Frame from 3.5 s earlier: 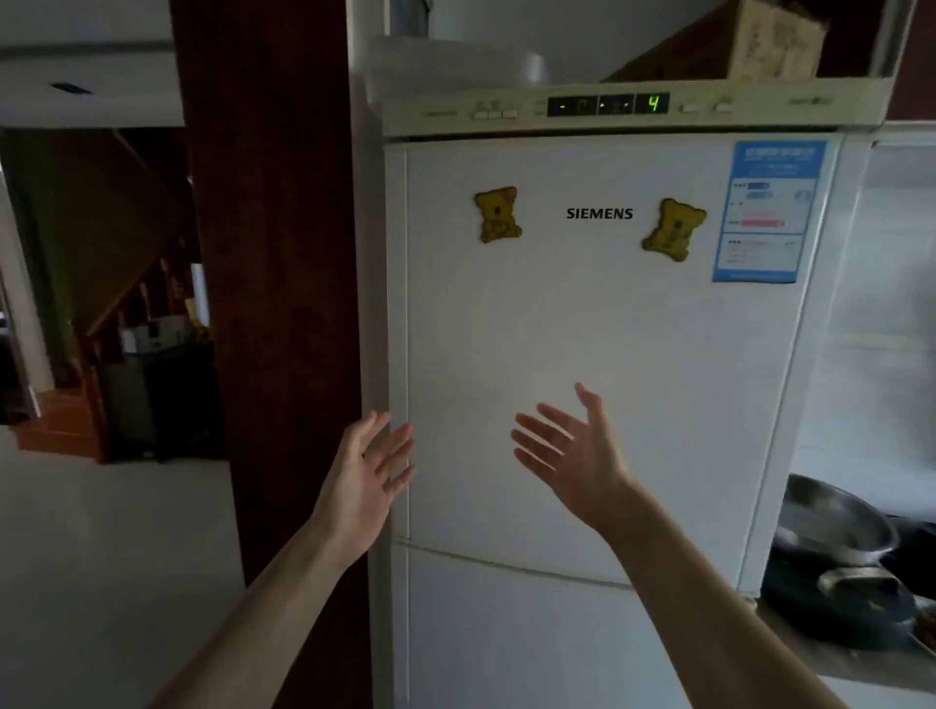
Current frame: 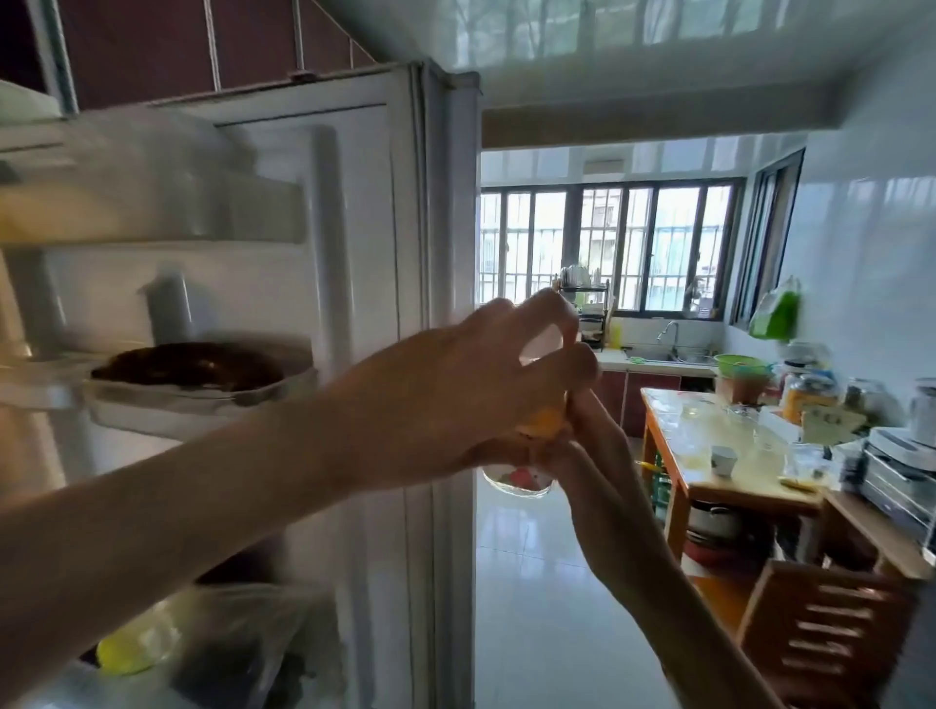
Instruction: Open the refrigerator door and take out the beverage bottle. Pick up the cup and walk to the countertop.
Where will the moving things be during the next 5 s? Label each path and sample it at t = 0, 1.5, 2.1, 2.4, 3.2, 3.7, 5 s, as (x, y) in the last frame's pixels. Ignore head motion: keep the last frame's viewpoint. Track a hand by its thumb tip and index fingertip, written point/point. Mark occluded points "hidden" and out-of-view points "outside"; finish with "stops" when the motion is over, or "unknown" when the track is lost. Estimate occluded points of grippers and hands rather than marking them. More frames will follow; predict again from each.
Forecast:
white upper refrigerator door: (249, 402) outside outside outside outside stops
small clear beverage bottle: (532, 424) (35, 553) outside outside (191, 519) (482, 472) (638, 409)
white bottle cap: (543, 342) (6, 475) outside outside (192, 464) (488, 445) (644, 398)
left hand: (563, 455)/(592, 366) outside outside outside (224, 556)/(219, 503) (501, 476)/(481, 467) (645, 414)/(642, 405)
right hand: (510, 417)/(507, 368) outside/(34, 505) outside outside (159, 514)/(194, 487) (512, 484)/(532, 459) (682, 428)/(705, 428)

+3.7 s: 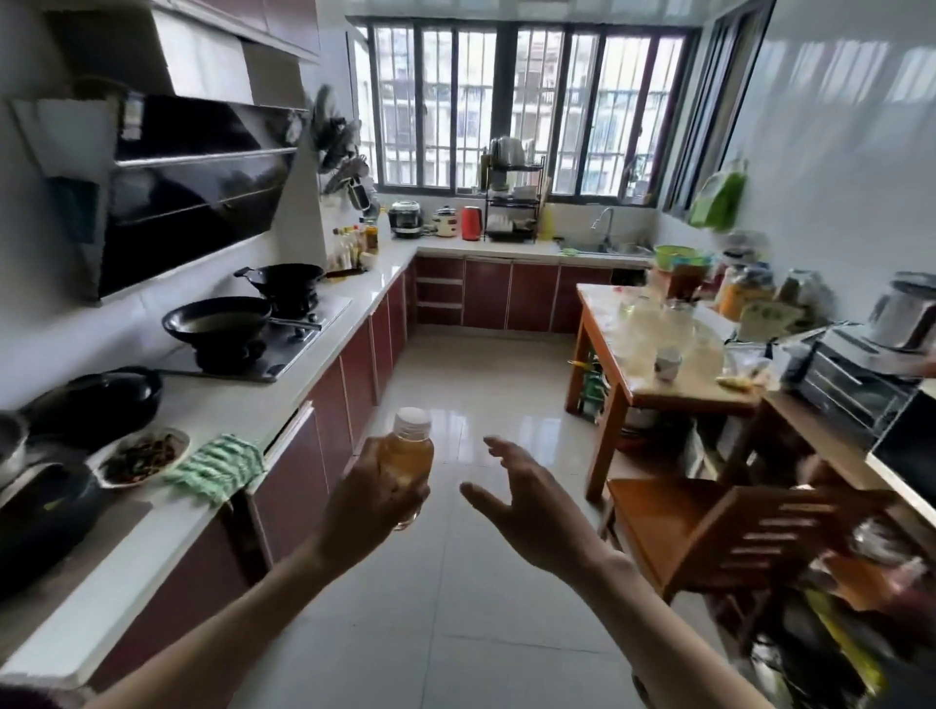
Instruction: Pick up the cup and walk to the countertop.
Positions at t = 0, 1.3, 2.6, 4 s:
small clear beverage bottle: (405, 468) (590, 315) (601, 295) (400, 413)
white bottle cap: (412, 421) (596, 303) (606, 290) (385, 402)
white cup with handle: (667, 364) (667, 364) (624, 303) (414, 371)
left hand: (439, 483)/(402, 451) (598, 321)/(594, 310) (607, 302)/(605, 293) (415, 414)/(392, 409)
right hand: (457, 485)/(485, 430) (637, 335)/(661, 333) (613, 303)/(633, 300) (426, 385)/(394, 365)

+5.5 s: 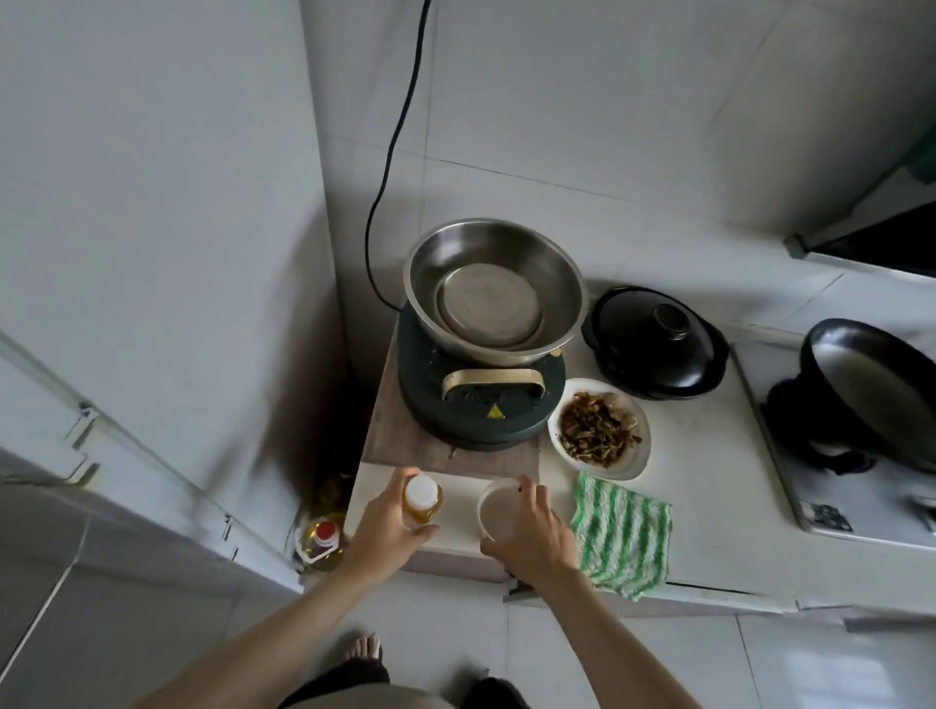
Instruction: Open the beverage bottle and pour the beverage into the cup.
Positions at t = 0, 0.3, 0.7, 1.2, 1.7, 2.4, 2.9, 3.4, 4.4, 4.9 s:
small clear beverage bottle: (420, 506) (423, 499) (420, 492) (418, 496) (419, 495) (431, 492) (445, 495) (464, 486) stops
white bottle cap: (421, 491) (424, 482) (426, 467) (424, 471) (423, 474) (579, 500) (567, 505) stops
white cup with handle: (503, 513) (502, 500) (516, 496) stops
left hand: (441, 535)/(421, 481) (441, 520)/(426, 476) (448, 495)/(431, 478) (450, 506)/(432, 468) (444, 503)/(428, 464) (448, 522)/(438, 476) (452, 526)/(450, 474) (459, 516)/(469, 461) (438, 516)/(461, 464) (437, 509)/(467, 458)
right hand: (479, 545)/(517, 484) (474, 534)/(527, 470) (426, 501)/(429, 456) (422, 493)/(415, 459) (414, 490)/(431, 456) (569, 510)/(583, 502) (564, 527)/(563, 510) (492, 533)/(534, 462) (488, 525)/(520, 465) (489, 533)/(532, 473)

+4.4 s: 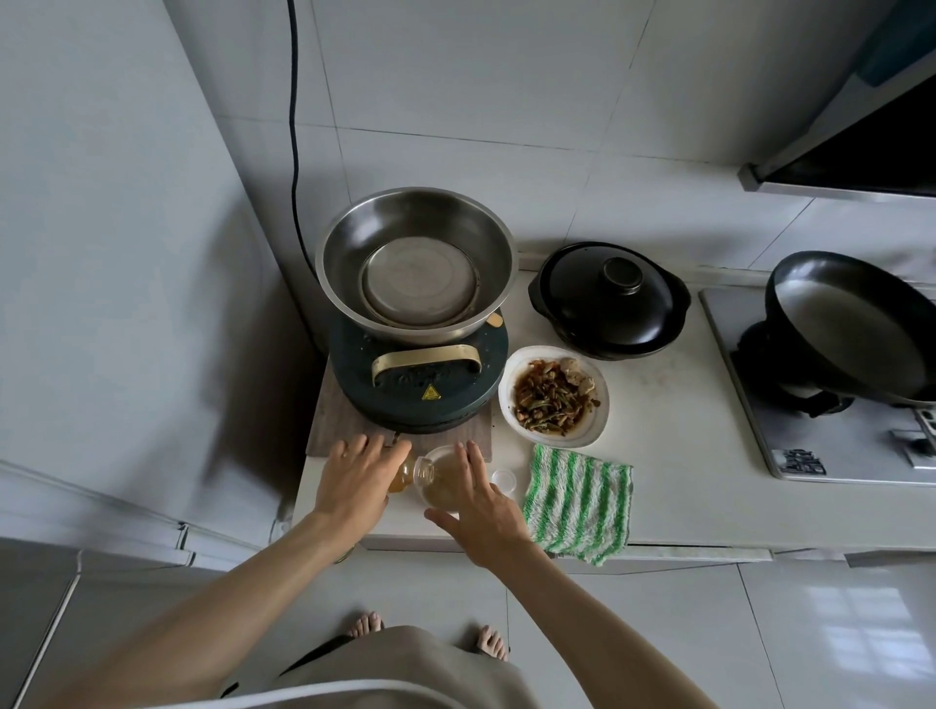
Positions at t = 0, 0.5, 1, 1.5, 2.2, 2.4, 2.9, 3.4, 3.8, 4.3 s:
small clear beverage bottle: (398, 475) (398, 477) (399, 476) (400, 474) (403, 473) (404, 473) (406, 472) (384, 473) (376, 482) (374, 486)
white bottle cap: (503, 479) (503, 479) (503, 479) (503, 479) (503, 479) (503, 479) (503, 481) (502, 481) (499, 479) (359, 466)
left hand: (375, 506)/(396, 450) (372, 499)/(400, 444) (373, 491)/(403, 439) (381, 481)/(407, 431) (382, 479)/(409, 431) (382, 476)/(411, 428) (382, 473)/(412, 430) (398, 506)/(399, 453) (401, 511)/(386, 463) (395, 506)/(381, 456)
right hand: (426, 510)/(459, 444) (428, 517)/(474, 450) (428, 516)/(473, 452) (426, 516)/(472, 453) (426, 516)/(472, 454) (426, 517)/(471, 454) (429, 533)/(478, 447) (499, 510)/(509, 462) (497, 491)/(500, 465) (356, 476)/(377, 459)

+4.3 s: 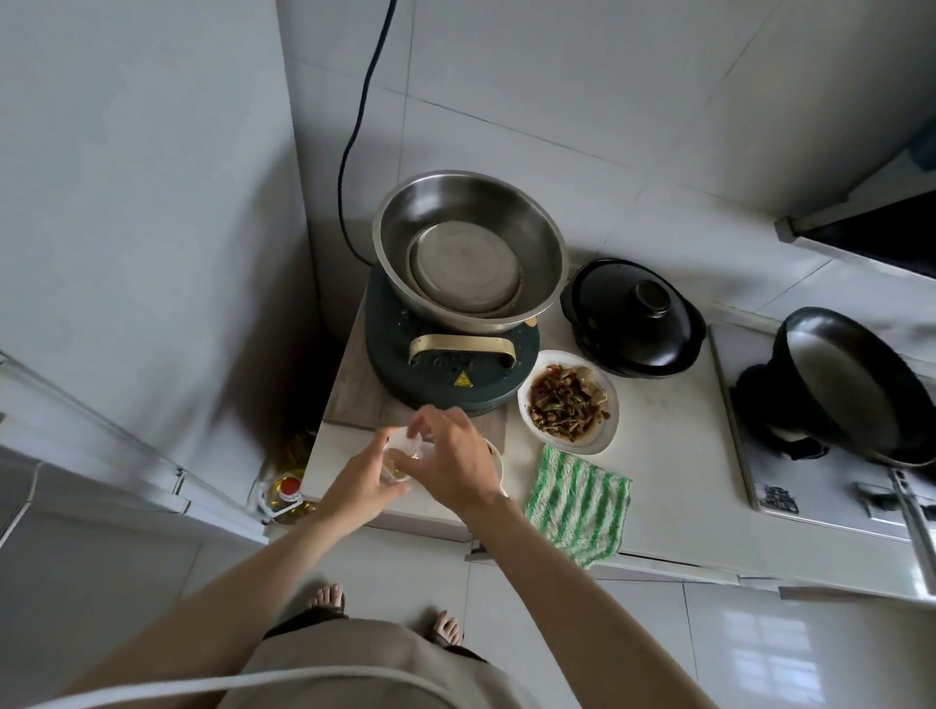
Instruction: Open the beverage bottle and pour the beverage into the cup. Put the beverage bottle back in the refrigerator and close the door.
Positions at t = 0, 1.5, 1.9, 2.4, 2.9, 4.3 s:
small clear beverage bottle: (396, 462) (390, 463) (332, 453) outside hidden hidden
white bottle cap: (405, 441) (393, 446) (331, 429) outside hidden hidden
left hand: (414, 484)/(407, 433) (414, 480)/(403, 436) (352, 479)/(330, 422) outside unknown
right hand: (393, 450)/(414, 437) (404, 474)/(400, 427) (404, 476)/(420, 471) (40, 640)/(58, 591) outside unknown

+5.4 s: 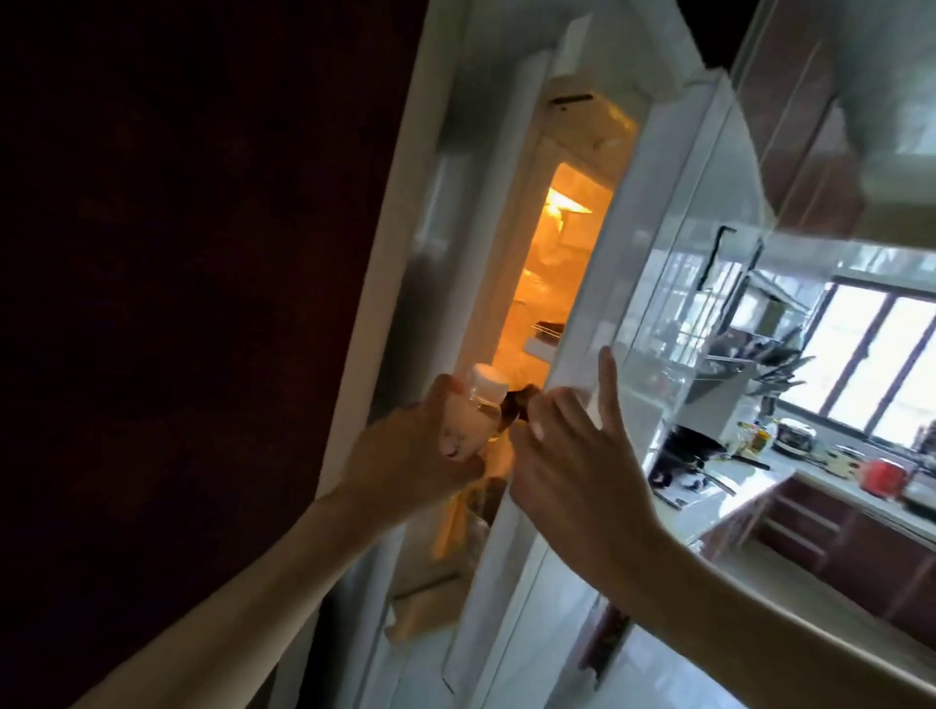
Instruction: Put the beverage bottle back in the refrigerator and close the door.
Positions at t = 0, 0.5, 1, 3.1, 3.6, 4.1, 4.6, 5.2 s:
white upper refrigerator door: (643, 380) (734, 425) (837, 476) hidden hidden (683, 430) (637, 382) (633, 381)
small clear beverage bottle: (471, 420) (536, 449) (578, 468) (733, 515) (733, 515) hidden hidden hidden
white bottle cap: (488, 383) (533, 413) (565, 434) hidden hidden hidden hidden hidden

